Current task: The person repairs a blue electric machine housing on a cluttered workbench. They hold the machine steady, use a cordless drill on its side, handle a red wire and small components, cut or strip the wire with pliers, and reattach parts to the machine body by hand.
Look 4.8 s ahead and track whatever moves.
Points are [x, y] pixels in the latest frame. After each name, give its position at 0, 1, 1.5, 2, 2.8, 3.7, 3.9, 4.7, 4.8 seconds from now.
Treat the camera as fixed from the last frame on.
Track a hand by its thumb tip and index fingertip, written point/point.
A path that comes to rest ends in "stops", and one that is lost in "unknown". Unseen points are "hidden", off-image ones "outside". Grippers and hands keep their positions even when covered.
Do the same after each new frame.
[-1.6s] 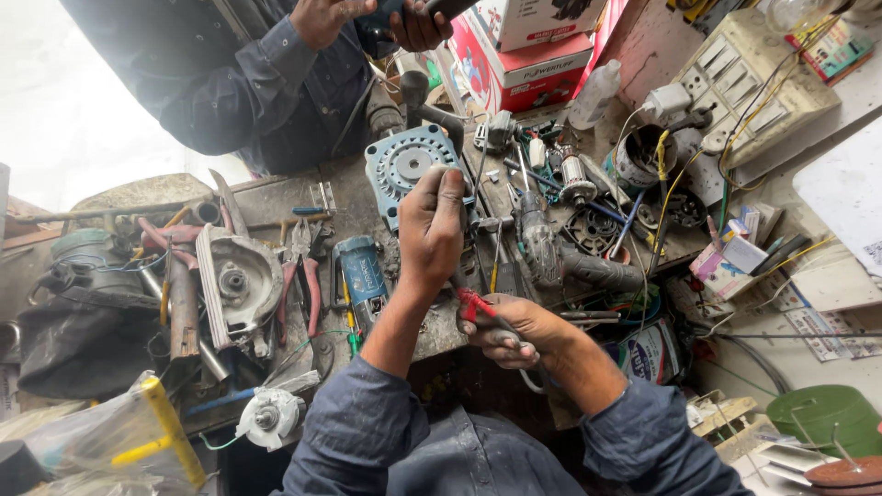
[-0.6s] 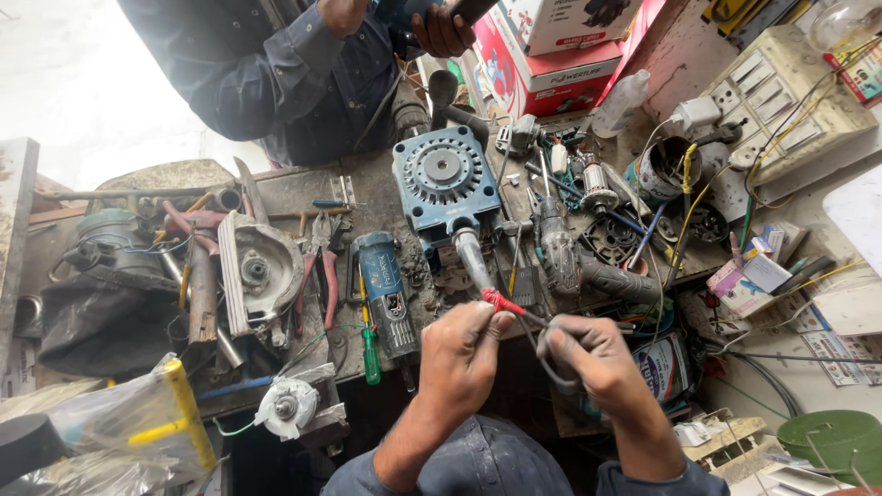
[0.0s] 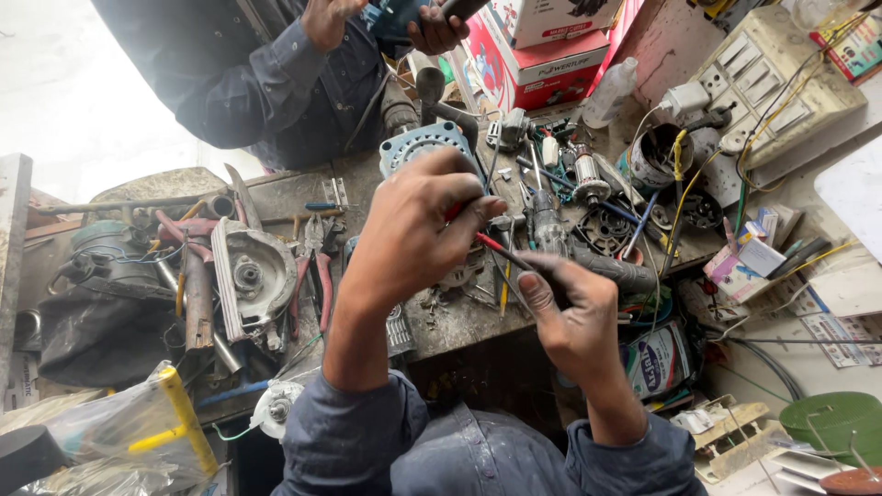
red insulating tape strip: [487, 241] [518, 273] [518, 271] [518, 267] [525, 270] [529, 276] [552, 258] [526, 283] [525, 274]
dark grey power cord: [524, 265] [541, 314] [547, 335] [518, 280] [561, 325] [556, 299] [548, 341] [565, 347] [563, 343]
left hand: [505, 204]/[487, 205] [497, 264]/[506, 236] [494, 257]/[505, 238] [499, 257]/[508, 237] [504, 260]/[512, 245] [509, 260]/[519, 241] [506, 271]/[517, 251] stops
right hand: [517, 273]/[520, 251] [512, 290]/[526, 308] [568, 277]/[549, 293] [507, 297]/[508, 298] [531, 300]/[531, 320] [519, 304]/[518, 295] [594, 264]/[587, 263] [574, 300]/[567, 286] [597, 315]/[590, 291]

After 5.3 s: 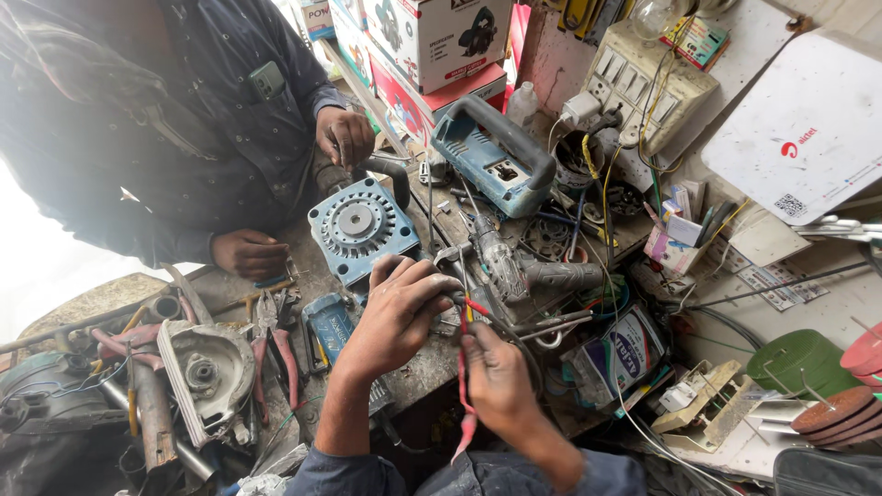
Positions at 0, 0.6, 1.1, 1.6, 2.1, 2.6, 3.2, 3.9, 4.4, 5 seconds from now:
red insulating tape strip: [467, 393] [533, 398] [477, 308] [539, 383] [490, 337] [462, 349] [464, 388] [510, 383] [523, 376] [404, 361]
dark grey power cord: [521, 351] [509, 380] [507, 332] [494, 378] [514, 381] [479, 401] [460, 375] [459, 409] [450, 418] [459, 391]
grey rubber cord guard sleeve: hidden hidden hidden hidden [427, 296] [420, 304] [413, 308] [422, 308] [408, 315] [411, 318]
left hand: [449, 305]/[457, 288] [450, 319]/[457, 305] [452, 308]/[459, 294] [457, 318]/[461, 300] [469, 337]/[440, 314] [455, 362]/[456, 359] [484, 422]/[473, 415] [444, 373]/[454, 346] [426, 382]/[440, 374] [434, 382]/[428, 383]
right hand: [466, 337]/[457, 342] [504, 343]/[493, 343] [479, 373]/[486, 325] [547, 359]/[537, 376] [520, 369]/[510, 375] [489, 373]/[472, 361] [461, 386]/[457, 357] [480, 350]/[476, 381] [505, 372]/[493, 362] [457, 392]/[448, 385]

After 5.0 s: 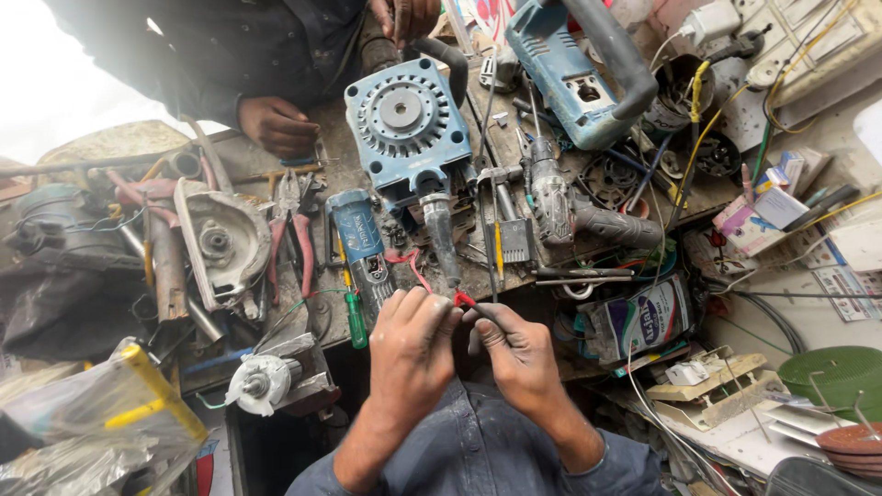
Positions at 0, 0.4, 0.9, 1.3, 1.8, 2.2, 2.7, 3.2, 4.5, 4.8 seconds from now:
red insulating tape strip: [427, 282] [476, 325] [563, 331] [531, 270] [451, 313] [478, 325] [517, 349] [500, 324] hidden hidden
dark grey power cord: [475, 324] [480, 320] [487, 308] [469, 344] [473, 342] [470, 311] [476, 325] [473, 314] [464, 295] [472, 313]
grey rubber cord guard sleeve: [441, 237] [444, 239] [458, 231] [454, 233] [439, 237] [449, 236] [444, 236] [442, 232] [477, 332] [490, 347]
left hand: [454, 311]/[448, 311] [495, 368]/[483, 358] [481, 318]/[476, 287] [461, 310]/[465, 293] [445, 343]/[439, 325] [486, 374]/[480, 355] [468, 312]/[465, 282] [460, 313]/[473, 292] [438, 303]/[452, 286] [461, 299]/[467, 284]
right hand: [473, 324]/[465, 315] [473, 332]/[480, 301] [528, 268]/[509, 277] [483, 309]/[473, 305] [468, 321]/[483, 311] [458, 329]/[479, 303] [499, 311]/[490, 305] [517, 301]/[509, 273] [472, 368]/[482, 347] [483, 375]/[512, 351]

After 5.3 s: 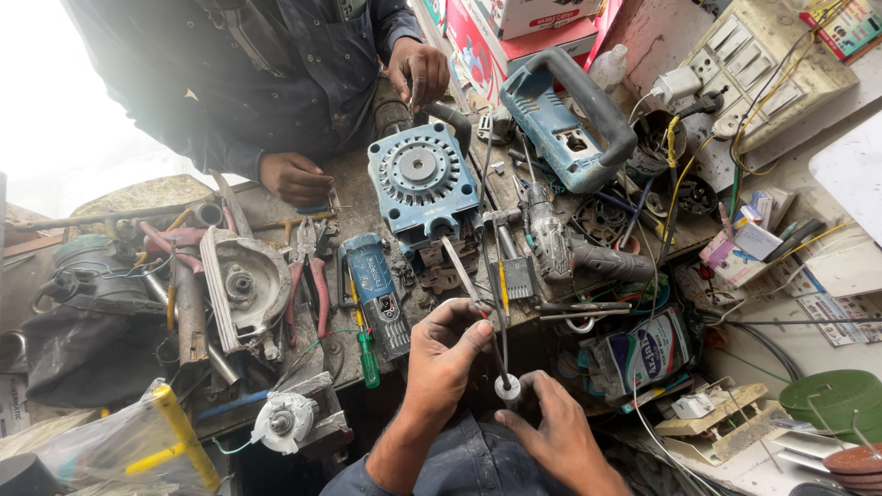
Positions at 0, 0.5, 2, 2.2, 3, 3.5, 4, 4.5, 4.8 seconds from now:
dark grey power cord: [498, 347] [466, 358] [466, 358] [466, 358] [466, 358] [466, 358] [466, 358] [466, 358] [468, 367]
grey rubber cord guard sleeve: [509, 391] [460, 396] [460, 396] [460, 396] [460, 396] [460, 396] [460, 396] [460, 396] [435, 393]
grey cordless drill: [550, 242] [550, 242] [548, 439] [542, 438] [535, 452] [538, 459] [551, 456] [646, 444] [624, 362]
left hand: [489, 326]/[488, 316] [442, 300]/[449, 290] [430, 250]/[425, 212] [433, 250]/[425, 213] [432, 251]/[427, 213] [433, 247]/[423, 238] [430, 253]/[437, 247] [440, 260]/[436, 251] [450, 260]/[439, 260]
right hand: [498, 417]/[520, 379] [577, 296]/[579, 257] [546, 469]/[563, 423] [533, 470]/[556, 418] [500, 476]/[548, 419] [506, 485]/[558, 426] [547, 489]/[569, 428] [625, 472]/[603, 421] [596, 380]/[628, 347]

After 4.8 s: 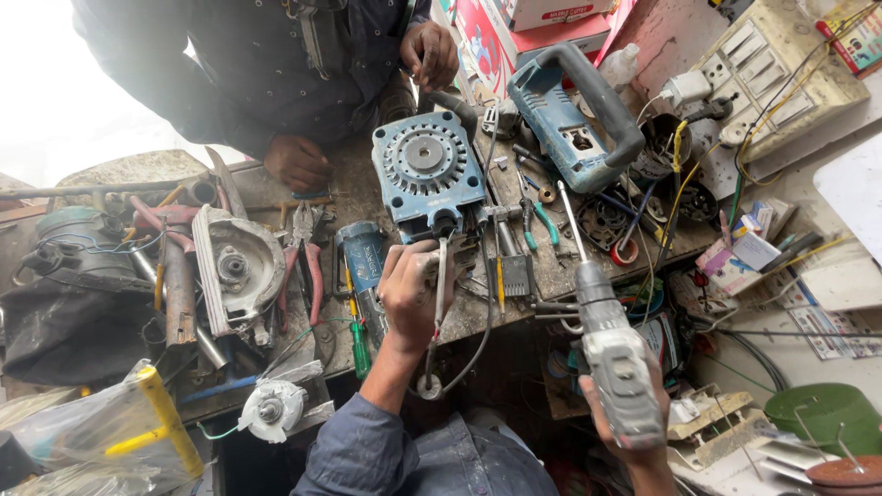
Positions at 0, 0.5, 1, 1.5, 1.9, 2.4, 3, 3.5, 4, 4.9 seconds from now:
dark grey power cord: [466, 364] [472, 334] [471, 344] [463, 359] [461, 368] [453, 397] [433, 424] [419, 404] [418, 387] [423, 411]
grey rubber cord guard sleeve: [429, 389] [436, 377] [430, 387] [411, 389] [410, 392] [408, 399] [404, 408] hidden hidden [395, 398]
grey cordless drill: [617, 365] [574, 304] [559, 257] [561, 273] [590, 348] [547, 459] [502, 438] stops
left hand: [450, 254]/[439, 253] [454, 250]/[441, 258] [447, 279]/[433, 289] [445, 316]/[445, 305] [431, 309]/[433, 303] [402, 269]/[423, 265] [451, 280]/[450, 271] [450, 282]/[449, 279] [446, 275]/[448, 267] [404, 250]/[414, 265]
right hand: [588, 382]/[622, 350] [590, 322]/[596, 272] [603, 269]/[576, 227] [564, 303]/[583, 240] [563, 363]/[599, 321] [514, 475]/[526, 448] [474, 447]/[506, 404] [468, 451]/[499, 408] [467, 454]/[502, 411] [467, 452]/[509, 405]

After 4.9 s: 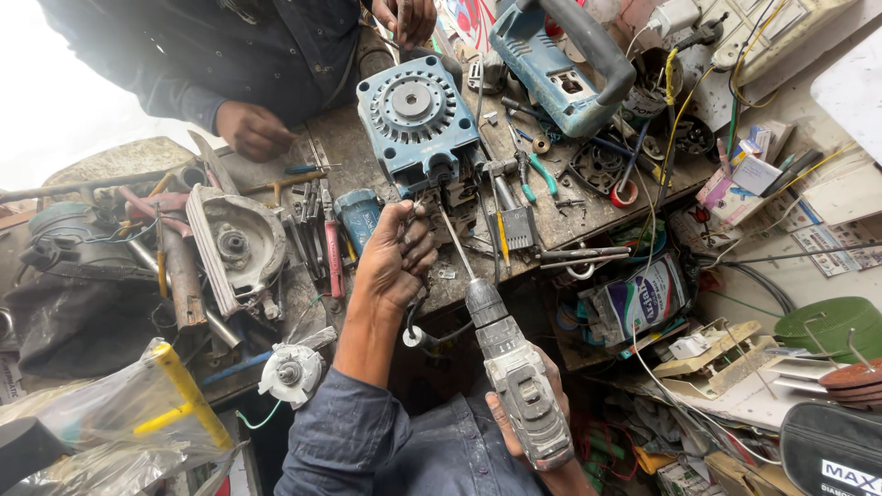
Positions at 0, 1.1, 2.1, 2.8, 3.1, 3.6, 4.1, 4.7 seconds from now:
grey cordless drill: [520, 383] [520, 380] [508, 385] [509, 391] [511, 390] [511, 385] [511, 386] [589, 382]
left hand: [407, 203]/[419, 217] [427, 212]/[428, 223] [441, 223]/[438, 219] [434, 222]/[433, 215] [435, 220]/[435, 215] [410, 218]/[427, 233] [406, 229]/[416, 246] [397, 262]/[410, 270]
right hand: [491, 395]/[527, 346] [493, 393]/[523, 346] [484, 399]/[521, 345] [481, 401]/[514, 354] [484, 400]/[507, 359] [485, 398]/[500, 363] [485, 398]/[522, 344] [553, 387]/[598, 340]

